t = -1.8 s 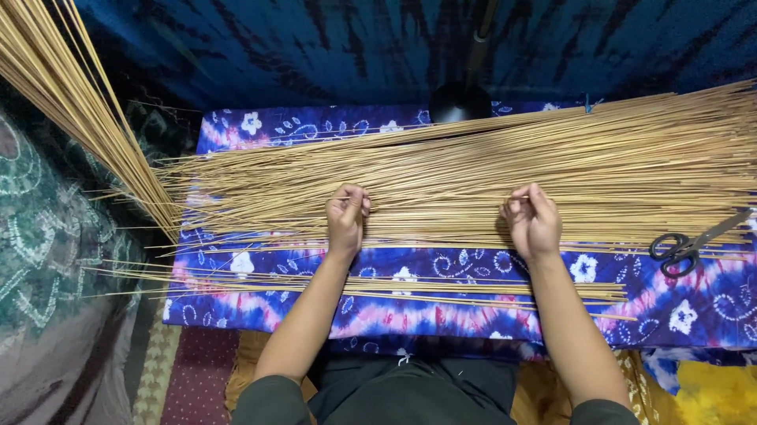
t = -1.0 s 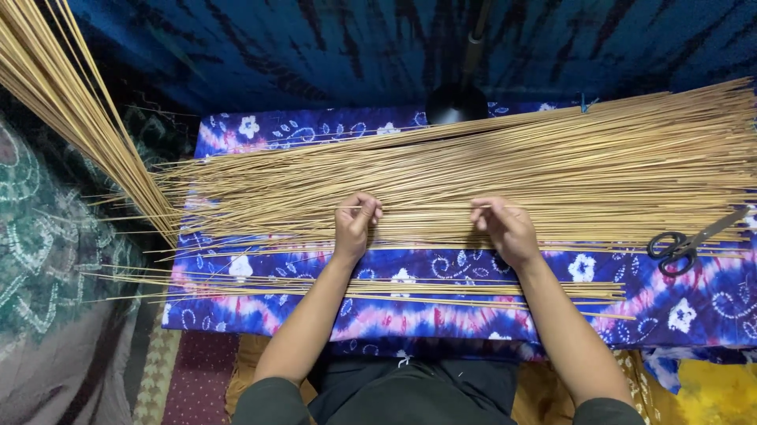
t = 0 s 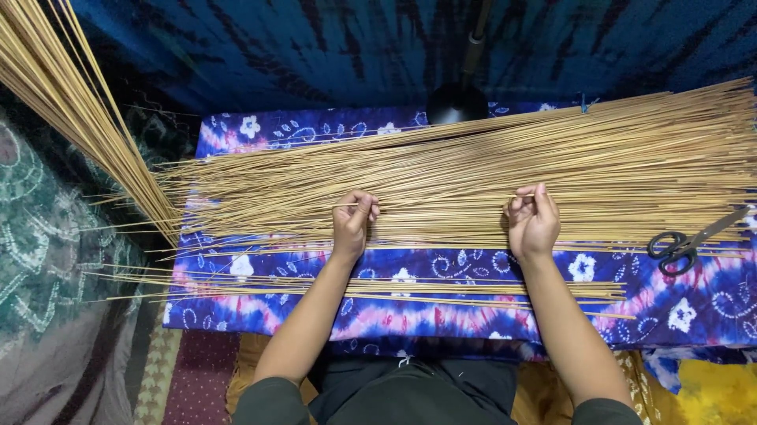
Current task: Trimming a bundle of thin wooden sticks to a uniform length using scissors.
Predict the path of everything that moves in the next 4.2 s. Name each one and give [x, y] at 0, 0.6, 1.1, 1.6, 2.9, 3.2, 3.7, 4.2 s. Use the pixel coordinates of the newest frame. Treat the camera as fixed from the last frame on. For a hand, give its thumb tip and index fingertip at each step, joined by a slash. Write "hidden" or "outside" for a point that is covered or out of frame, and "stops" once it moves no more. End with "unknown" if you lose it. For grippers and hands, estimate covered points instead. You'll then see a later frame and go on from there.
left hand: [370, 193]/[376, 200] [385, 201]/[391, 207] [377, 196]/[384, 202] [377, 197]/[387, 202] [382, 199]/[393, 204] stops
right hand: [548, 184]/[523, 190] [509, 194]/[490, 199] [523, 189]/[504, 192] [512, 189]/[493, 191] [512, 194]/[495, 197] [507, 194]/[489, 194] [520, 189]/[501, 190] [550, 186]/[526, 193]

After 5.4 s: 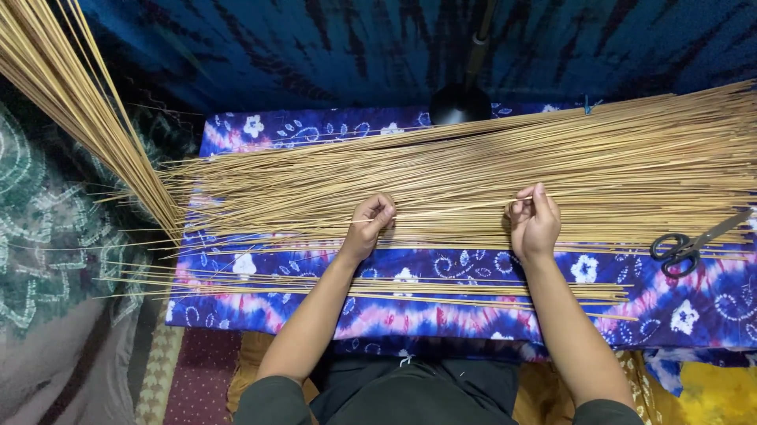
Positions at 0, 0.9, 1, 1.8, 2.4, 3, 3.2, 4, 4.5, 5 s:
single thin wooden stick: [334, 224] [333, 224] [333, 224] [333, 224] [333, 222] [333, 221] [333, 222] [333, 222] [333, 222] [326, 211]
left hand: [395, 206]/[392, 219] [375, 196]/[390, 219] [373, 196]/[388, 220] [372, 195]/[387, 219] [370, 194]/[389, 217] [368, 194]/[388, 215] [369, 195]/[385, 216] [369, 193]/[386, 216] [375, 194]/[385, 215] [382, 201]/[388, 206]
right hand: [546, 185]/[523, 193] [548, 185]/[527, 195] [546, 185]/[526, 196] [547, 185]/[526, 195] [546, 185]/[525, 196] [547, 185]/[526, 196] [547, 186]/[526, 196] [549, 184]/[527, 195] [549, 184]/[527, 194] [555, 224]/[531, 231]

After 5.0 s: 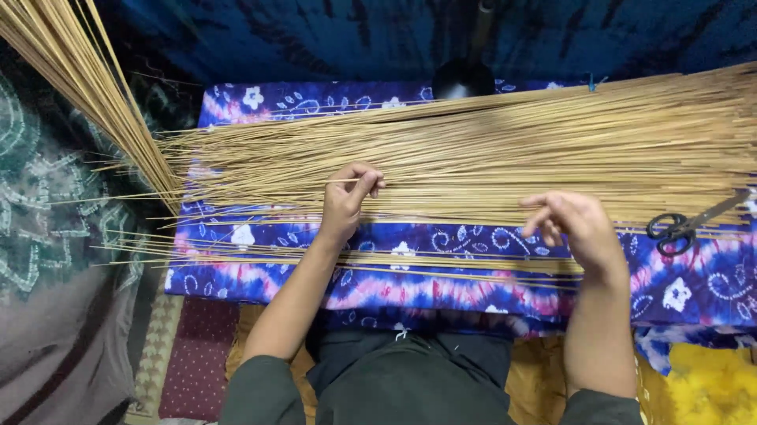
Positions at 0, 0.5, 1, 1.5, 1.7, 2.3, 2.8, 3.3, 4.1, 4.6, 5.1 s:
small bundle of thin wooden sticks: [369, 260] [369, 260] [369, 260] [367, 246] [369, 244] [366, 244] [364, 244] [365, 245] [364, 246] [364, 246] [373, 238]
single thin wooden stick: [322, 182] [342, 244] hidden hidden hidden hidden hidden hidden hidden hidden hidden
left hand: [378, 171]/[384, 177] [408, 241]/[417, 246] [371, 255]/[370, 274] [366, 243]/[371, 239] [366, 244]/[369, 241] [374, 252]/[375, 239] [375, 250]/[373, 243] [379, 253]/[376, 249] [381, 254]/[377, 248] [380, 252]/[378, 247] [464, 259]/[477, 231]
right hand: [551, 193]/[528, 201] [540, 259]/[533, 254] [512, 252]/[505, 249] [515, 247]/[511, 244] [509, 244]/[507, 243] [507, 249]/[506, 245] [508, 254]/[506, 244] [511, 256]/[509, 245] [509, 265]/[512, 250] [507, 266]/[511, 254] [501, 257]/[503, 249]

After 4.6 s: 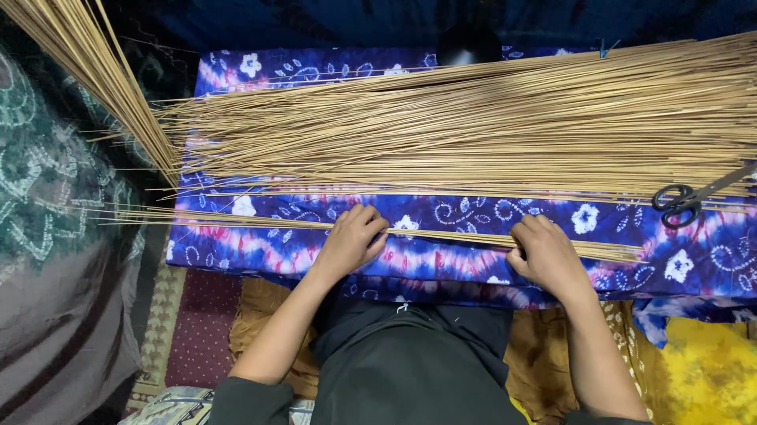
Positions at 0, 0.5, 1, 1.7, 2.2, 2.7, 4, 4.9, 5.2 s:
small bundle of thin wooden sticks: [369, 230] [377, 222] [381, 224] [382, 220] [371, 222] [364, 229] [456, 232] stops
left hand: [385, 236]/[383, 231] [470, 246]/[485, 217] [492, 237]/[488, 234] [525, 250]/[516, 249] [543, 247]/[534, 254] [520, 252]/[513, 242] [457, 236]/[437, 230] [431, 228]/[426, 224] [427, 230]/[423, 227]
right hand: [513, 253]/[518, 242] [508, 245]/[511, 236] [666, 233]/[639, 218] [678, 254]/[620, 221] [614, 247]/[594, 227] [620, 272]/[618, 263] [499, 247]/[506, 231] [482, 238]/[477, 230] [487, 238]/[480, 230]

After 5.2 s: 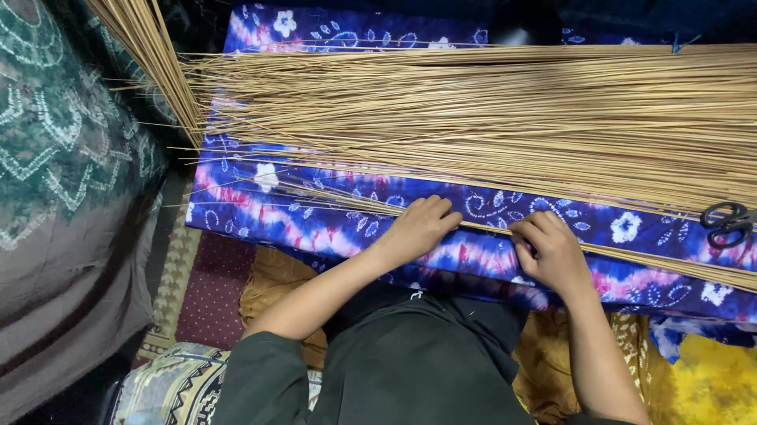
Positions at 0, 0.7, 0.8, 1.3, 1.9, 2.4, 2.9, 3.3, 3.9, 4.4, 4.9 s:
black-handled scissors: [742, 222] [742, 222] [742, 222] outside outside [609, 165] [351, 190] [293, 214] [275, 225] [264, 213] [261, 213]
small bundle of thin wooden sticks: [487, 228] [493, 229] [489, 228] [492, 231] [479, 227] [466, 216] [414, 198] [412, 190] [423, 186] [434, 188] [458, 203]
left hand: [459, 224]/[454, 220] [458, 227]/[457, 221] [457, 230]/[457, 219] [456, 232]/[452, 217] [443, 231]/[437, 217] [413, 211]/[412, 202] [252, 198]/[255, 181] [231, 188]/[232, 185] [227, 178]/[229, 180] [223, 183]/[231, 182] [213, 184]/[225, 182]
right hand: [518, 238]/[512, 229] [526, 237]/[522, 221] [558, 220]/[557, 211] [720, 213]/[728, 239] [736, 215]/[754, 225] [572, 192]/[597, 181] [342, 241]/[352, 214] [298, 249]/[297, 246] [282, 237]/[278, 261] [255, 228]/[260, 246] [256, 230]/[260, 249]

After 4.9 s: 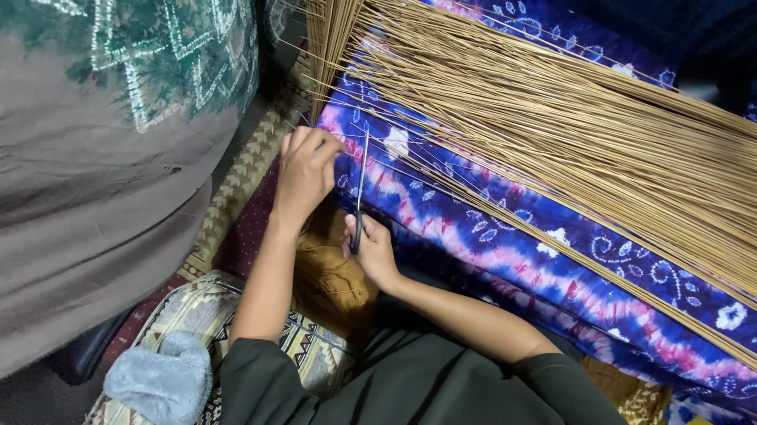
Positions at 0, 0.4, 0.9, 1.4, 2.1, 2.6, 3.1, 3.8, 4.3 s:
black-handled scissors: [360, 198] [436, 209] [548, 236] [680, 283] [731, 302] [693, 290] [694, 281] stops
small bundle of thin wooden sticks: [544, 237] [544, 237] [544, 237] [544, 237] [573, 296] [570, 294] [564, 288] stops
left hand: [329, 151]/[342, 154] [313, 138]/[319, 136] [377, 149]/[369, 117] [506, 217]/[515, 208] [526, 265]/[530, 257] [520, 264]/[526, 254] [519, 257]/[525, 248] [519, 259]/[524, 250] [525, 259]/[526, 251]
right hand: [349, 215]/[345, 235] [414, 228]/[401, 242] [495, 247]/[500, 258] [627, 287]/[637, 269] [664, 301]/[683, 282] [628, 288]/[639, 270] [614, 317]/[625, 307] [603, 316]/[614, 314] [601, 317]/[610, 310]

